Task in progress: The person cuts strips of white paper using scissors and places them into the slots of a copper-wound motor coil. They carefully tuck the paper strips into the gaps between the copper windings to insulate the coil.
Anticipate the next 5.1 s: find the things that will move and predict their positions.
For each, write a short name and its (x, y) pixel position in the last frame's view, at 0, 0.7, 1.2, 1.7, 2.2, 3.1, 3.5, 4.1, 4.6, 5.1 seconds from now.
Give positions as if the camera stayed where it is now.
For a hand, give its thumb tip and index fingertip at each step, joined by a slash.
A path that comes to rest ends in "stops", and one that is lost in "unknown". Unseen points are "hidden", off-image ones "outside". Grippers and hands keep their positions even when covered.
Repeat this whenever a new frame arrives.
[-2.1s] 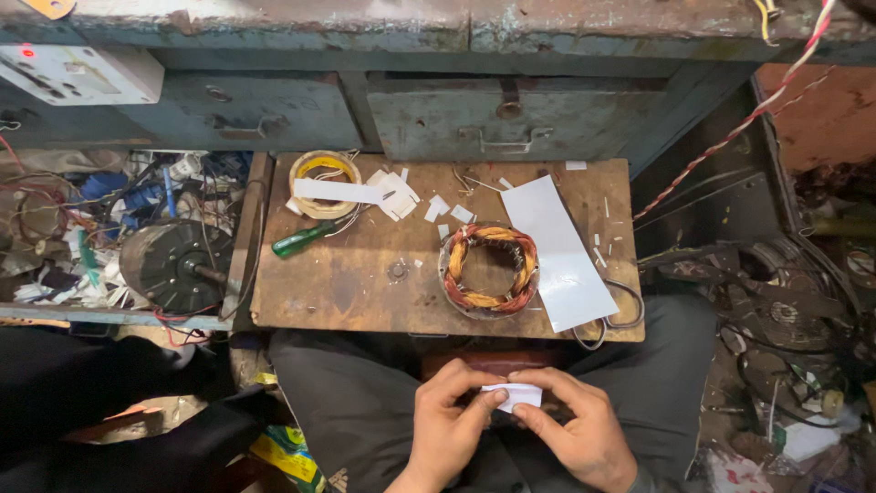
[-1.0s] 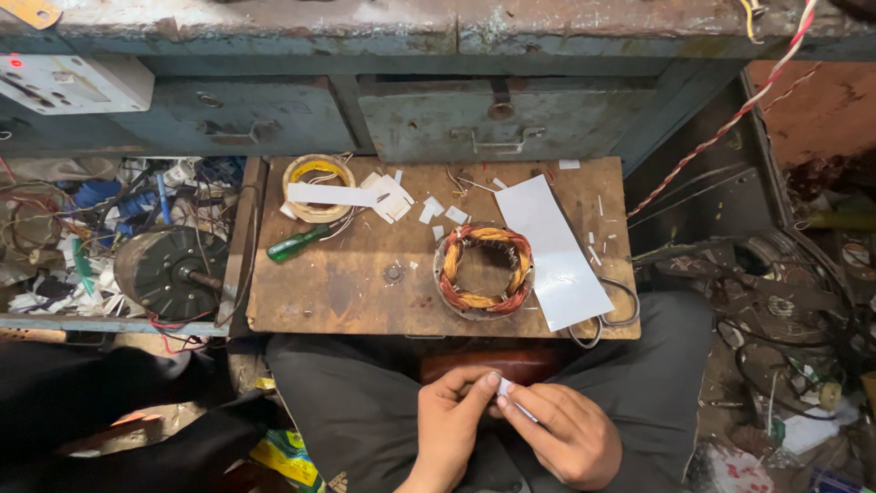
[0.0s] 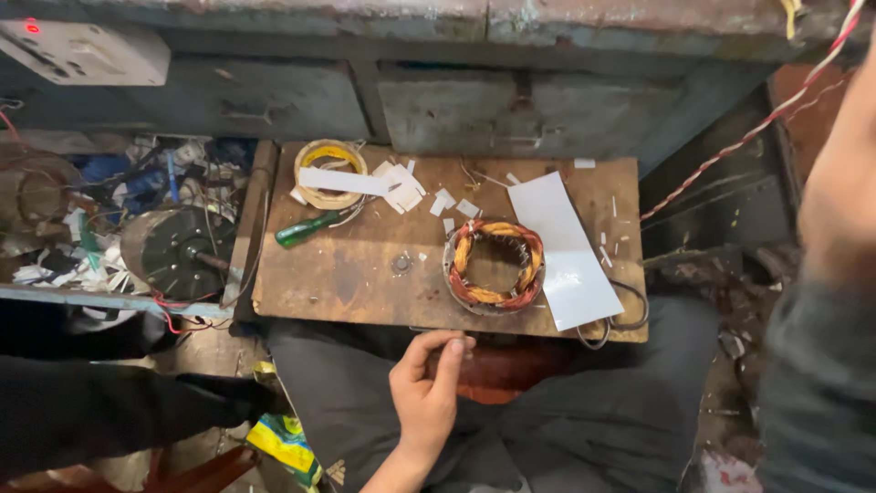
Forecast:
white paper sheet: (564, 251) (564, 251) (605, 260) (564, 176) (567, 175) (560, 198) (562, 230) (585, 251) (580, 261) (588, 268)
large metal scissors: (613, 310) (613, 310) (625, 357) (651, 340) (586, 389) (566, 380) (563, 367) (570, 352) (563, 364) (570, 352)
left hand: (456, 343)/(459, 336) (571, 343)/(555, 320) (589, 337)/(597, 324) (539, 284)/(540, 255) (549, 284)/(546, 235) (543, 298)/(539, 248) (540, 331)/(539, 283) (549, 357)/(552, 309) (545, 289)/(540, 242) (554, 298)/(550, 246)
right hand: (796, 105)/(813, 82) (601, 325)/(618, 289) (619, 368)/(634, 312) (653, 374)/(671, 322) (573, 448)/(557, 387) (541, 416)/(540, 383) (538, 405)/(539, 383) (542, 391)/(543, 354) (535, 400)/(541, 360) (536, 389)/(535, 349)

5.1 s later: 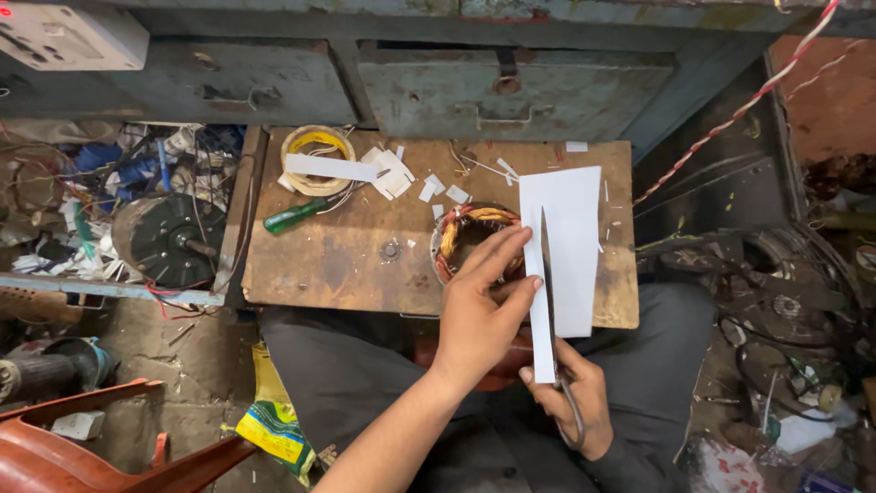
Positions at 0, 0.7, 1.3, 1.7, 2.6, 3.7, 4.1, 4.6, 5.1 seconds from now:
white paper sheet: (568, 251) (591, 258) (602, 286) (582, 289) (362, 155) (533, 227) (551, 222) (556, 217) (562, 224)
large metal scissors: (554, 336) (571, 310) (570, 332) (578, 394) (585, 280) (627, 290) stops
long white paper strip: hidden (558, 302) (557, 318) (558, 320) (348, 189) (507, 243) (523, 237) (528, 233) (533, 237)
left hand: (534, 281)/(529, 228) (557, 308)/(555, 255) (562, 250)/(558, 250) (556, 251)/(546, 249) (309, 125)/(300, 120) (480, 184)/(471, 165) (505, 170)/(491, 147) (512, 168)/(495, 137) (534, 227)/(498, 186)
right hand: (523, 374)/(524, 335) (537, 356)/(533, 326) (530, 365)/(534, 341) (532, 387)/(531, 345) (570, 316)/(606, 290) (564, 332)/(562, 316) (574, 332)/(574, 309) (575, 336)/(575, 312) (577, 340)/(584, 312)

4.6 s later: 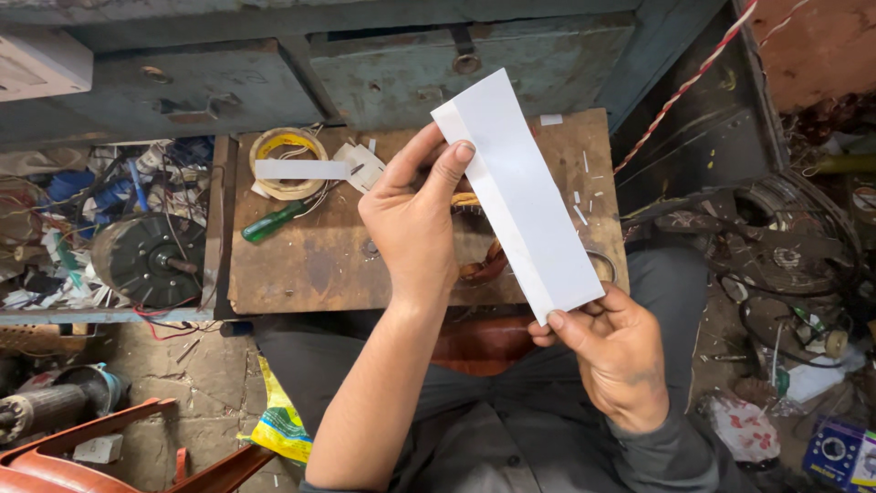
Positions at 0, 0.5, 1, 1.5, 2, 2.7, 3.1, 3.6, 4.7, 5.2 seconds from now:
white paper sheet: (523, 194) (530, 201) (544, 215) (508, 196) (501, 168) (549, 171) (550, 175) (550, 171) (581, 209) (580, 220)
large metal scissors: (600, 263) (600, 263) (600, 263) (579, 267) (601, 288) (579, 353) (572, 346) (564, 339) (572, 322) (571, 301)
long white paper strip: (495, 215) (501, 218) (515, 231) (480, 207) (474, 175) (521, 178) (522, 181) (522, 176) (549, 227) (551, 235)
left hand: (465, 149)/(445, 119) (494, 209)/(451, 170) (525, 281)/(507, 225) (497, 272)/(469, 183) (488, 242)/(462, 149) (533, 245)/(511, 149) (531, 247)/(512, 154) (529, 247)/(515, 148) (551, 295)/(546, 201) (551, 304)/(549, 214)
right hand: (559, 315)/(558, 290) (562, 319)/(567, 289) (563, 330)/(567, 306) (570, 303)/(582, 270) (607, 334)/(623, 283) (562, 421)/(549, 347) (556, 415)/(548, 344) (545, 406)/(546, 345) (545, 374)/(548, 344) (546, 362)/(549, 344)

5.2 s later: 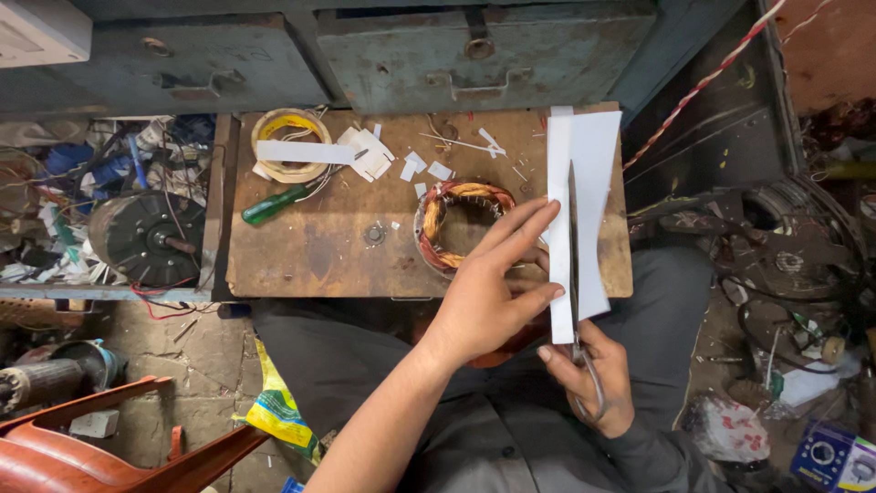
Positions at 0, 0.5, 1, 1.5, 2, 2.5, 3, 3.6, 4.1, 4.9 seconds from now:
white paper sheet: (591, 212) (596, 225) (584, 218) (514, 195) stops
large metal scissors: (575, 294) (578, 264) (568, 258) (559, 246) (568, 274) (583, 287) (552, 217) (544, 213) stops
long white paper strip: (560, 226) (562, 244) (553, 238) (543, 233) (389, 195) (282, 157) (385, 181) (500, 318) (538, 301) (478, 294)
long white paper strip: hidden hidden hidden hidden (408, 188) (343, 183) stops
left hand: (556, 296)/(559, 204) (554, 306)/(566, 219) (547, 296)/(557, 212) (540, 291)/(543, 206) (415, 245)/(371, 168) (314, 195)/(306, 193) (368, 256)/(360, 239) (477, 324)/(479, 307) (445, 267)/(452, 255) (415, 270)/(405, 246)
right hand: (546, 355)/(549, 337) (549, 328)/(555, 271) (540, 319)/(549, 263) (536, 296)/(535, 260) (551, 338)/(544, 286) (565, 355)/(570, 298) (568, 265)/(583, 227) (517, 321)/(510, 300) (566, 311)/(560, 296) (508, 281)/(479, 255)

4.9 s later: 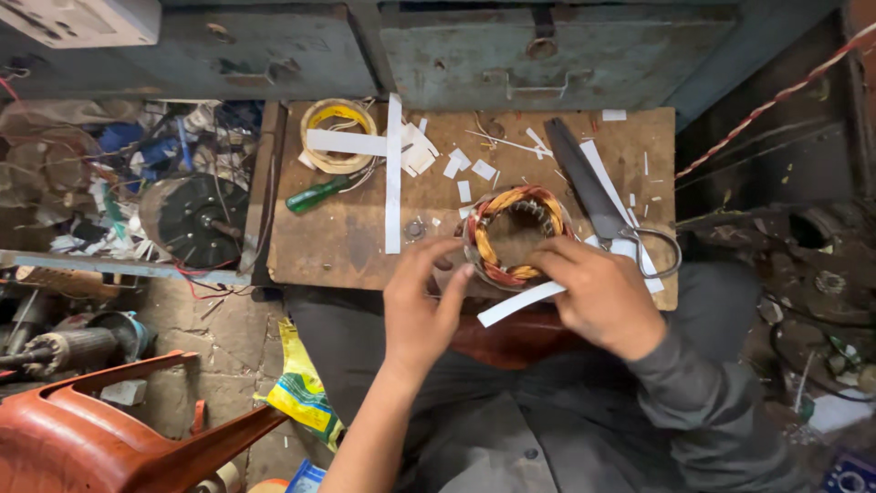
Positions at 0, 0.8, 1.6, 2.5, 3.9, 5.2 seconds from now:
long white paper strip: (527, 300) (518, 259) (581, 207) (538, 301) (500, 236) (500, 216)
left hand: (465, 270)/(457, 245) (480, 258)/(497, 244) (496, 253)/(485, 256) (520, 220)/(494, 188) (484, 278)/(487, 205) (474, 272)/(476, 228)
right hand: (559, 289)/(531, 260) (555, 268)/(545, 259) (553, 226)/(568, 216) (519, 289)/(562, 232) (506, 244)/(503, 232) (497, 250)/(504, 239)

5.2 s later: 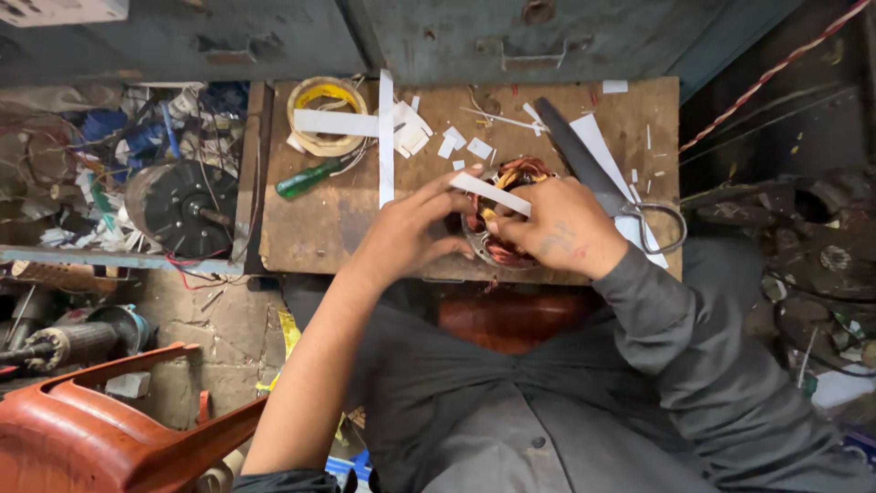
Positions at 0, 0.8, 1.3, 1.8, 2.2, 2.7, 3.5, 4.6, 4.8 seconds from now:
long white paper strip: (495, 194) (487, 205) (473, 236) (556, 165) (614, 220) (515, 252) (530, 256) (602, 253) (587, 248)
left hand: (470, 254)/(470, 208) (469, 257)/(469, 205) (469, 254)/(465, 206) (470, 254)/(471, 222) (471, 263)/(469, 244) (480, 241)/(488, 228) (520, 273)/(524, 230) (503, 284)/(520, 272) (505, 275)/(502, 263)
right hand: (493, 230)/(500, 219) (489, 221)/(496, 213) (480, 218)/(501, 226) (524, 196)/(515, 205) (605, 261)/(614, 249) (544, 269)/(547, 260) (563, 260)/(547, 241) (602, 262)/(608, 244) (604, 248)/(610, 243)

